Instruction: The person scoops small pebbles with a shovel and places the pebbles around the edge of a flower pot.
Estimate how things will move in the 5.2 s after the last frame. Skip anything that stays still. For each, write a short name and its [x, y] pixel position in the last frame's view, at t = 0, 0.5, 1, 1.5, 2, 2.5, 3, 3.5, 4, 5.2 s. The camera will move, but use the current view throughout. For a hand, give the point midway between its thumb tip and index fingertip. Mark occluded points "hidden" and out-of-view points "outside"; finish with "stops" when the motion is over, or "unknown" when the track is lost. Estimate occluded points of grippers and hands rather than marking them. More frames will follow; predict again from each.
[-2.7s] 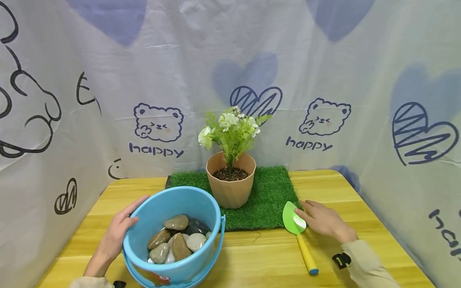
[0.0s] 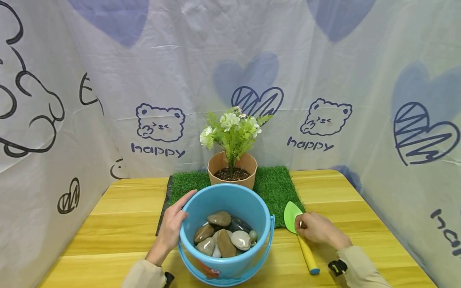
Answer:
blue plastic bucket: [225, 233] [235, 232] stops
green shovel with yellow handle: [299, 234] [299, 234] [299, 234] [300, 236] [299, 235] [299, 233] [296, 224] [294, 212] [293, 200] [288, 189]
left hand: [192, 197] [201, 197] [204, 197] stops
right hand: [292, 225] [292, 226] [291, 231] [296, 244] [297, 244] [297, 241] [294, 227] [297, 218] [295, 203] [287, 190]

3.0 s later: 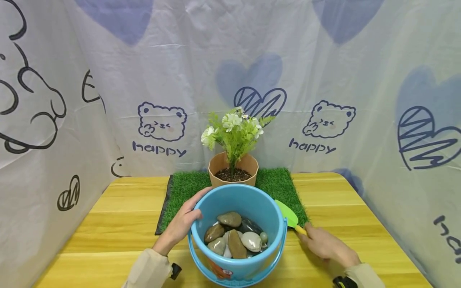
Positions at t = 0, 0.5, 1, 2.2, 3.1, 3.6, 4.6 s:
green shovel with yellow handle: [296, 227] [294, 214] [294, 203] [290, 191] [272, 192] [263, 200] [261, 222]
right hand: [294, 230] [297, 220] [296, 206] [288, 192] [275, 194] [266, 202] [265, 220]

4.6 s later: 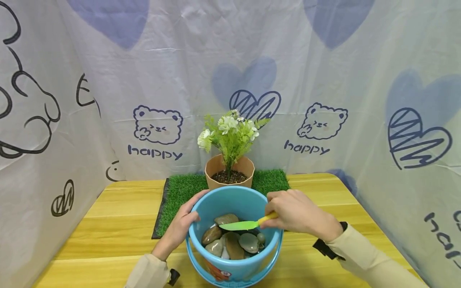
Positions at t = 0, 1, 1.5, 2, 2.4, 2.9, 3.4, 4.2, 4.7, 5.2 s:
green shovel with yellow handle: [258, 223] [255, 220] [252, 218] [248, 215] [248, 215] [248, 212] [249, 211] [245, 208] [247, 205] [252, 205]
large gray-brown pebble: [226, 219] [227, 217] [226, 215] [226, 216] [225, 216] [223, 215] [221, 214] [218, 212] [219, 209] [223, 207]
right hand: [262, 221] [258, 218] [257, 217] [254, 211] [253, 212] [254, 213] [256, 212] [245, 206] [248, 202] [254, 203]

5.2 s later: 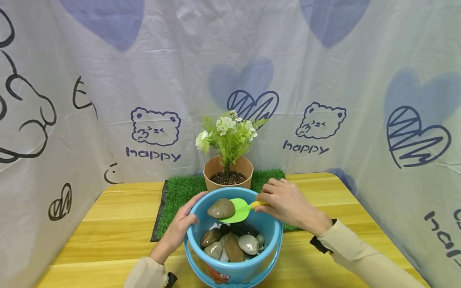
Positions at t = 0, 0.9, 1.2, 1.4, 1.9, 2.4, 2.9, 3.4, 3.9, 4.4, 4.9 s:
green shovel with yellow handle: [251, 206] [254, 204] [255, 203] [255, 203] [259, 198] [258, 186] [255, 176] [248, 175] [242, 174] [238, 173] [238, 173]
large gray-brown pebble: [222, 209] [225, 205] [225, 205] [225, 205] [229, 200] [230, 186] [229, 174] [224, 173] [221, 175] stops
right hand: [253, 204] [257, 202] [257, 202] [258, 202] [260, 198] [260, 185] [261, 179] [251, 177] [248, 176] [241, 174] [238, 173]

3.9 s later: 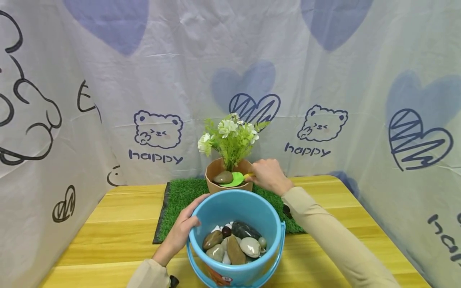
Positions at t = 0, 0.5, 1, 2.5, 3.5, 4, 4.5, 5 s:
right hand: [250, 178] [243, 176] [240, 176] [247, 174] stops

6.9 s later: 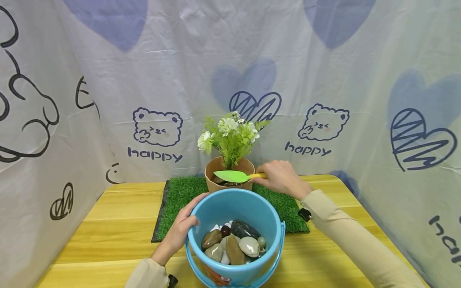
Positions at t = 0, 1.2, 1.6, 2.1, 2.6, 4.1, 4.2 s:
green shovel with yellow handle: [249, 177] [252, 190] [253, 198] [255, 207] [253, 217] [245, 211] [244, 210]
small dark brown pebble: [225, 230] [225, 230] [225, 230] [225, 230] [225, 230] [217, 220] [218, 221]
right hand: [252, 179] [258, 192] [256, 197] [257, 204] [259, 207] [249, 208] [249, 207]

